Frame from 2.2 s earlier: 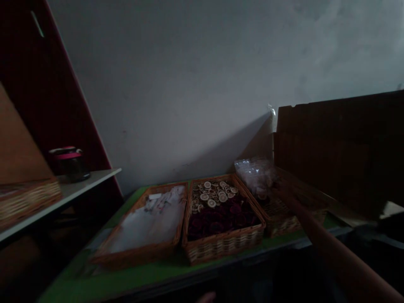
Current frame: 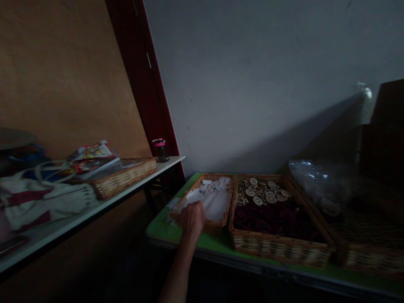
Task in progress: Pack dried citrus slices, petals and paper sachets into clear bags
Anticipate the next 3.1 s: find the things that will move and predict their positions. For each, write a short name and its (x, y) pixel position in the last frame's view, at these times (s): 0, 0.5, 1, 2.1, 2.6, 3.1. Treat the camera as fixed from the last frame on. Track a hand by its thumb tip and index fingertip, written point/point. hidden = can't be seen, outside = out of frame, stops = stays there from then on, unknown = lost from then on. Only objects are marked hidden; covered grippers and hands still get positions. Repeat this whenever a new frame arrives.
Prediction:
clear plastic bag: (194, 200) (199, 203) (221, 246) outside outside outside
left hand: (200, 207)/(201, 211) (202, 208)/(206, 209) (230, 284)/(235, 269) outside (250, 301)/(255, 299) outside

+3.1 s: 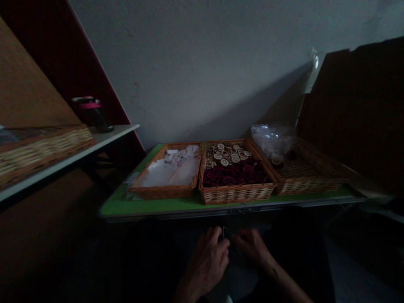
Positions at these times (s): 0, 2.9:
clear plastic bag: (226, 239) (222, 228)
left hand: (222, 251)/(229, 251) (213, 224)/(219, 216)
right hand: (231, 235)/(241, 247) (247, 170)/(245, 168)

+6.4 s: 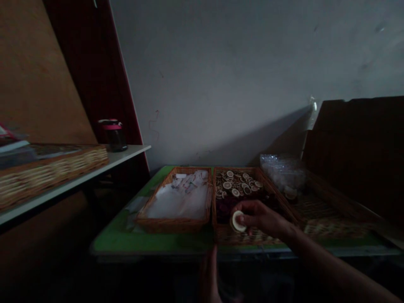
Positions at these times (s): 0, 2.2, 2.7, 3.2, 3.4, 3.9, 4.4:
clear plastic bag: hidden hidden hidden (200, 277) (203, 282) (218, 287) (231, 279)
white paper sachet: hidden (186, 180) (183, 177) (195, 206) (203, 251) hidden hidden
right hand: (237, 221)/(235, 221) (185, 182)/(186, 179) (181, 178)/(184, 177) (194, 202)/(200, 201) (205, 244)/(208, 240) (226, 267)/(220, 273) (237, 267)/(233, 257)

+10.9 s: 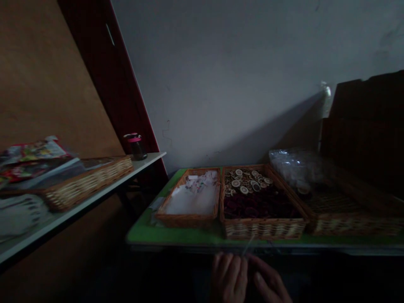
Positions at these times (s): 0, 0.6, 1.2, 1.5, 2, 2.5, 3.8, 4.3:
clear plastic bag: (239, 251) (258, 278) (251, 285) (252, 288) (253, 289) (258, 298) (260, 302) (262, 287)
left hand: (239, 270)/(245, 262) (253, 280)/(254, 272) (241, 275)/(246, 272) (239, 284)/(250, 285) (243, 287)/(256, 281) (241, 302)/(254, 298) (252, 295)/(257, 290) outside/(255, 257)
right hand: (253, 275)/(246, 259) (260, 270)/(265, 288) (253, 295)/outside (253, 286)/outside (254, 289)/outside (260, 291)/outside outside outside

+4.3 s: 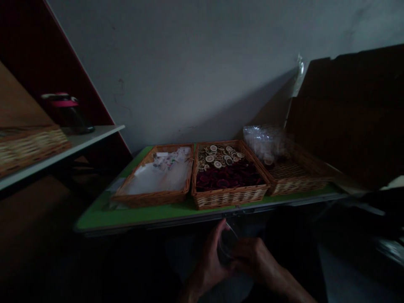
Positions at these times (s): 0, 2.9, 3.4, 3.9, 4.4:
clear plastic bag: (228, 244) hidden hidden (217, 238) (218, 241)
dark purple dried petals: hidden hidden (242, 166) (243, 166) (223, 227)
right hand: (229, 267)/(234, 267) (252, 168)/(249, 167) (241, 168)/(238, 165) (244, 167)/(242, 162) (226, 231)/(221, 218)

